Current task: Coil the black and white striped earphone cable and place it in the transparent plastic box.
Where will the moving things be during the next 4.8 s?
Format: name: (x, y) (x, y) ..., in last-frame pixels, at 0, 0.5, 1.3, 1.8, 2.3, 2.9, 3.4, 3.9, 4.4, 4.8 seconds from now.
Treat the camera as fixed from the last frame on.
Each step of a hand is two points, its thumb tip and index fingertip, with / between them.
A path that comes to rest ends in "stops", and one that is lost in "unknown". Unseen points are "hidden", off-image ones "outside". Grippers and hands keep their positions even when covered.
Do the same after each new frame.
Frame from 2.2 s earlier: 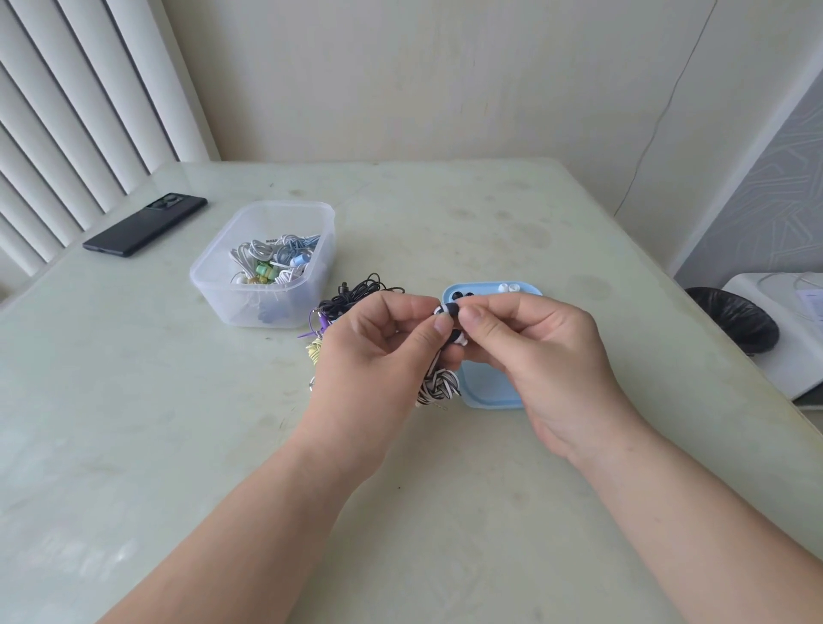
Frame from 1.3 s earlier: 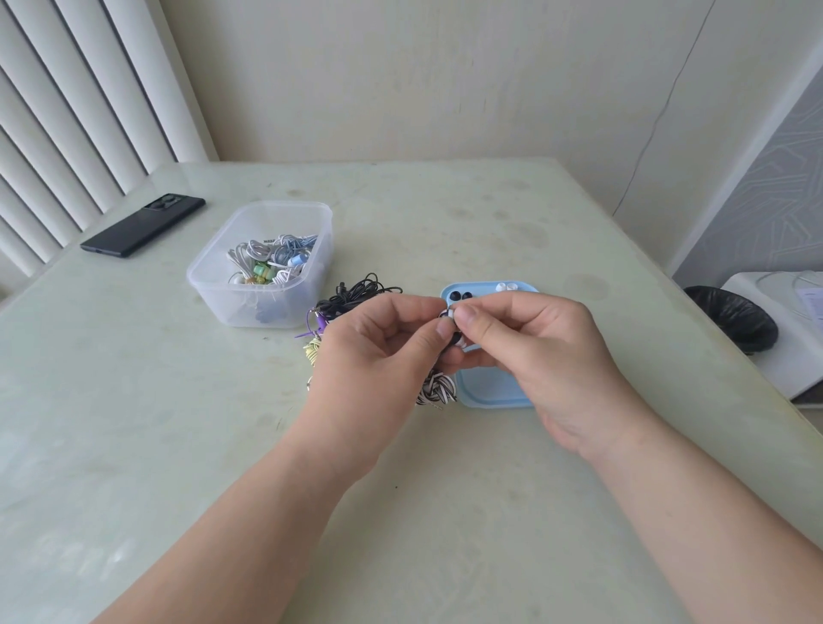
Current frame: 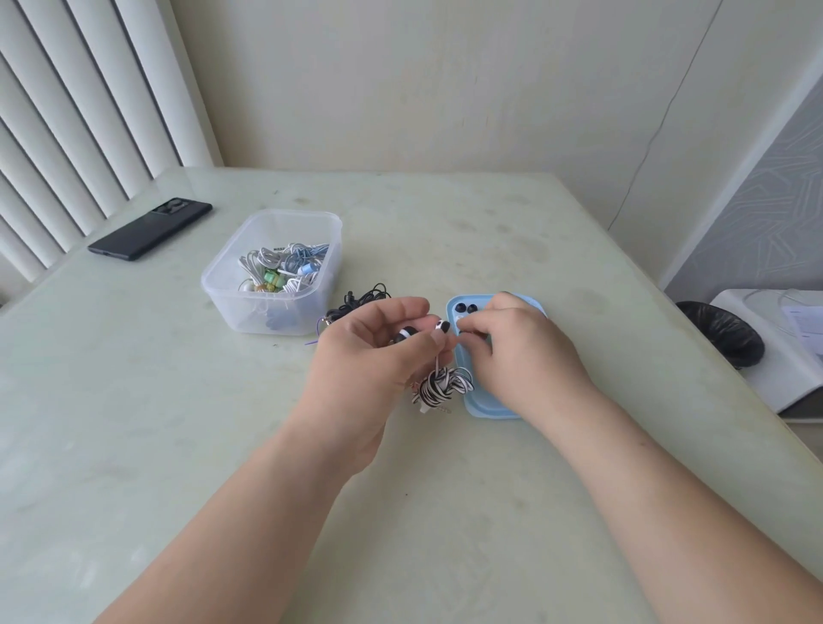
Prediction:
black and white striped earphones: (442, 382) (449, 386) (449, 387) (450, 388) (454, 391) stops
black ear tip: hidden (471, 311) (468, 319) (463, 319) (462, 320) (471, 324) (470, 330) (461, 325) stops
left hand: (437, 338)/(425, 312) (437, 338)/(448, 310) (451, 331)/(461, 320) (448, 330)/(454, 326) (455, 337)/(454, 332) (460, 337)/(459, 330) (460, 339)/(468, 340) (456, 338)/(459, 337) stops
right hand: (468, 332)/(467, 340) (478, 319)/(474, 306) (479, 327)/(465, 323) (473, 330)/(466, 323) (475, 330)/(467, 321) (480, 337)/(477, 325) (476, 333)/(471, 336) (471, 333)/(465, 332) (472, 333)/(465, 334) (473, 331)/(466, 327)

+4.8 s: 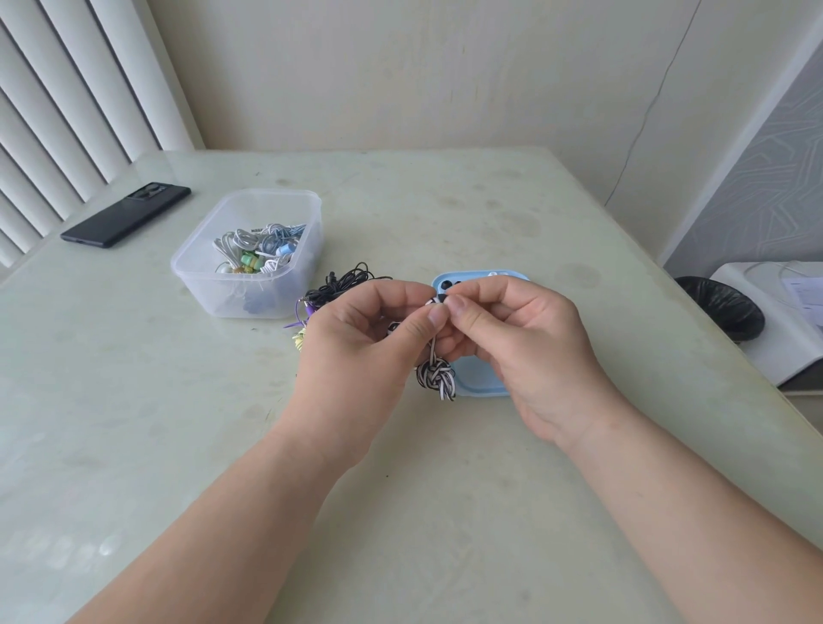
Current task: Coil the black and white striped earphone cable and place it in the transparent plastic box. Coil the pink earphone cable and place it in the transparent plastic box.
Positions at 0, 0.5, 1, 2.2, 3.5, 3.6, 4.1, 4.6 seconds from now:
black and white striped earphones: (436, 376) (433, 375) (431, 379) (432, 377) (431, 325) (421, 317) (291, 205) (288, 206)
left hand: (437, 315)/(437, 309) (432, 313)/(441, 304) (438, 317)/(448, 303) (434, 319)/(447, 302) (421, 301)/(435, 294) (448, 320)/(439, 291) (316, 208)/(301, 182) (304, 208)/(286, 188)
right hand: (454, 307)/(447, 303) (462, 300)/(447, 303) (455, 311)/(448, 302) (466, 306)/(457, 297) (445, 309)/(435, 327) (450, 297)/(438, 319) (370, 240)/(362, 256) (362, 223)/(352, 239)

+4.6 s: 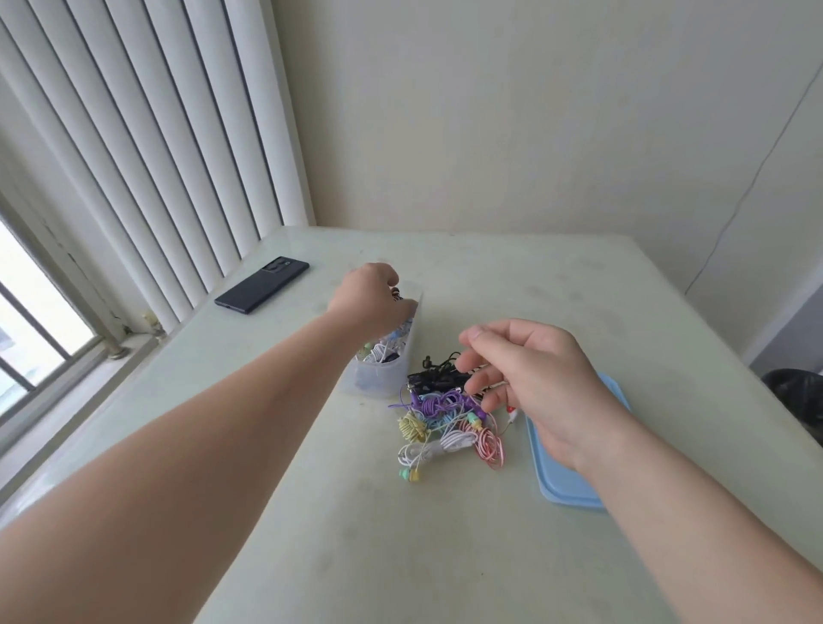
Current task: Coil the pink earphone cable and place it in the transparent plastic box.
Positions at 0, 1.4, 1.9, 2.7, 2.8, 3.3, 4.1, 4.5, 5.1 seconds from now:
black and white striped earphones: (395, 295) (402, 320) stops
pale pink earphones: (437, 445) (452, 445) (470, 370) (527, 498) (534, 511) (499, 517) (500, 487) (513, 496) (522, 501)
left hand: (411, 301)/(396, 281) (454, 466)/(450, 441) (455, 379)/(481, 366) (548, 426)/(559, 434) (550, 425)/(556, 429) (526, 441)/(523, 445) (513, 419)/(512, 408) (523, 425)/(530, 425) (528, 433)/(530, 425)
right hand: (474, 337)/(464, 349) (514, 389)/(506, 395) (542, 413)/(526, 403) (572, 405)/(548, 417) (562, 411)/(543, 419) (550, 453)/(525, 427) (552, 441)/(544, 423) (574, 425)/(574, 415) (613, 406)/(610, 406)

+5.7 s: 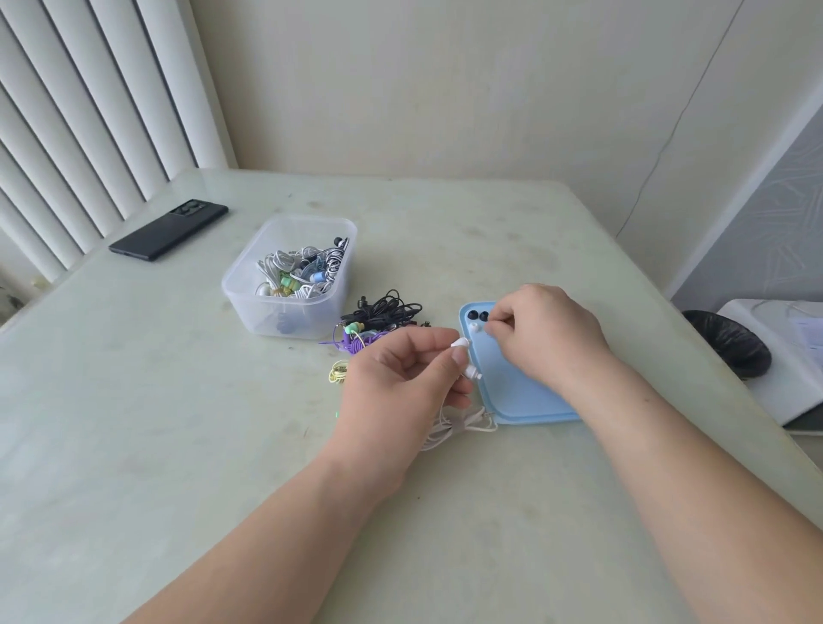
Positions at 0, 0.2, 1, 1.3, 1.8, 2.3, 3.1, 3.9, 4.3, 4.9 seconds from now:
white ear tip: (483, 323) (479, 321) (481, 344) (478, 342) (469, 341) (469, 339) (463, 341) (430, 333) (429, 340) (437, 347)
white ear tip: (475, 328) (475, 328) (475, 328) (475, 328) hidden hidden hidden hidden (483, 343) (480, 350)
left hand: (457, 354)/(458, 349) (455, 355)/(456, 348) (464, 357)/(465, 354) (458, 352)/(460, 352) (453, 348)/(452, 349) (454, 351)/(453, 351) (462, 359)/(447, 344) (450, 355)/(442, 326) (452, 355)/(446, 334) (466, 362)/(454, 336)
right hand: (500, 320)/(503, 336) (490, 322)/(487, 321) (490, 347)/(474, 337) (489, 351)/(477, 343) (476, 353)/(466, 342) (476, 346)/(469, 341) (487, 346)/(469, 341) (487, 309)/(481, 313) (493, 353)/(483, 347) (490, 354)/(475, 355)

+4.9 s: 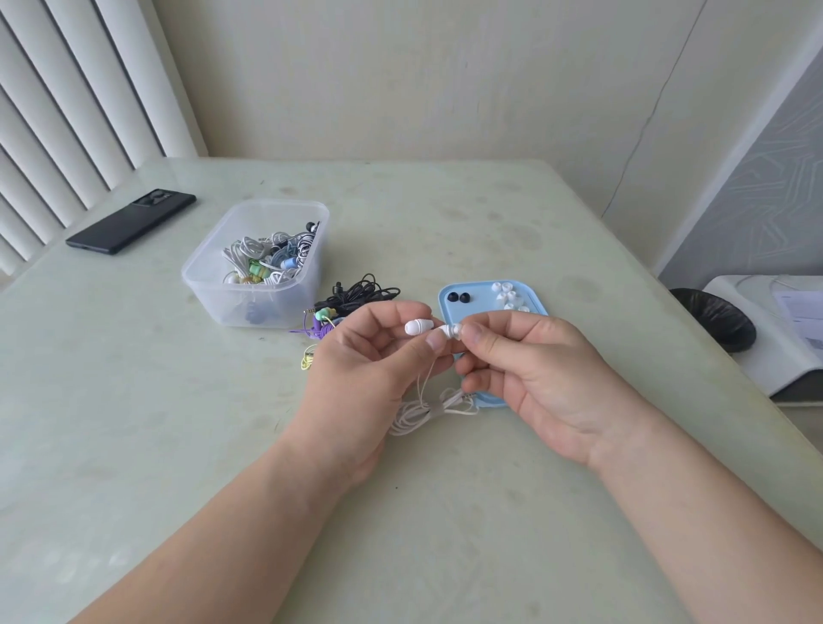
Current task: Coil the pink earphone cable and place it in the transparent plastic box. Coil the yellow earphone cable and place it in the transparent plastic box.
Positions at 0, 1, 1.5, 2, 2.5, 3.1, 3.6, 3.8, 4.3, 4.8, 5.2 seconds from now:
pale pink earphones: (431, 408) (432, 408) (430, 408) (427, 407) (426, 399) (439, 402) (266, 201) (272, 211) (266, 225) (260, 239) (260, 239)
yellow earphones: (307, 360) (307, 360) (307, 360) (307, 360) (307, 360) (307, 360) (307, 360) (307, 360) (307, 360) (320, 362) (336, 312)
white ear tip: (458, 331) (452, 328) (449, 324) (452, 326) (431, 338) hidden hidden hidden hidden hidden hidden
left hand: (442, 343)/(429, 317) (437, 338)/(421, 320) (434, 336)/(421, 319) (434, 338)/(424, 319) (416, 338)/(412, 326) (419, 400)/(423, 400) (233, 207)/(253, 208) (245, 215)/(244, 216) (236, 239)/(248, 247) (321, 371)/(324, 355) (320, 304)/(306, 307)
right hand: (467, 334)/(452, 336) (464, 337)/(455, 331) (458, 337)/(449, 322) (462, 328)/(448, 321) (483, 310)/(465, 306) (465, 322)/(449, 319) (335, 242)/(325, 245) (347, 244)/(333, 249) (379, 250)/(367, 255) (365, 374)/(369, 341) (365, 355)/(377, 332)

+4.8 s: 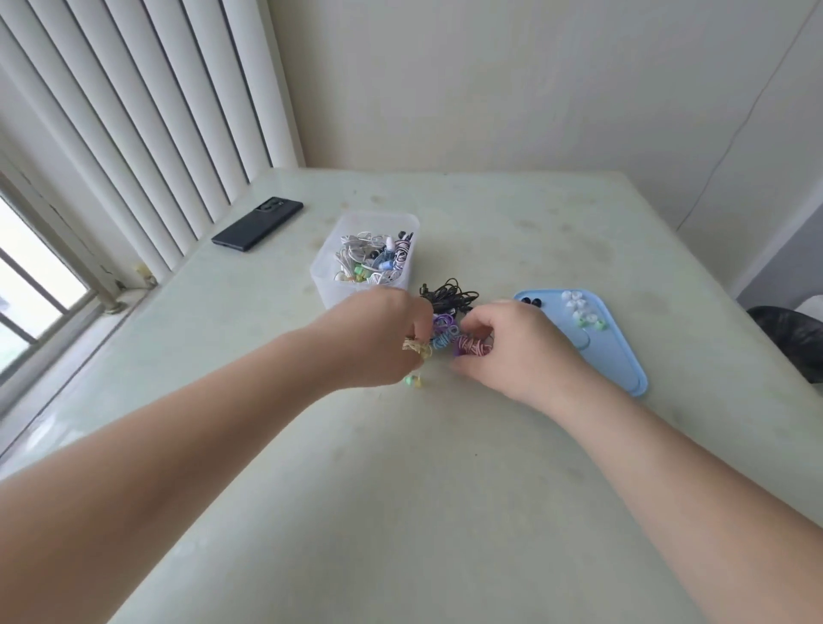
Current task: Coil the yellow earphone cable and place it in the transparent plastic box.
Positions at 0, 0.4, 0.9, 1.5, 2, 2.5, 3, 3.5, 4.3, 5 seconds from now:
yellow earphones: (417, 349) (441, 310) (499, 320) (525, 355) (516, 364) (513, 368) (523, 380) (523, 377) (542, 331) (541, 331)
green ear tip: hidden hidden hidden hidden (545, 317) (543, 325) (604, 324) (586, 322) (555, 320) (552, 321)
left hand: (417, 356)/(420, 343) (428, 303)/(417, 304) (507, 297)/(538, 307) (533, 309)/(544, 286) (521, 313)/(526, 284) (528, 312)/(528, 305) (539, 330)/(542, 324) stops
right hand: (451, 362)/(455, 335) (452, 346)/(462, 328) (538, 321)/(521, 297) (559, 327)/(553, 313) (560, 329)/(543, 313) (558, 335)/(548, 331) (641, 284)/(633, 291) (606, 322)/(603, 324) (563, 327)/(546, 322) (563, 331)/(555, 321)

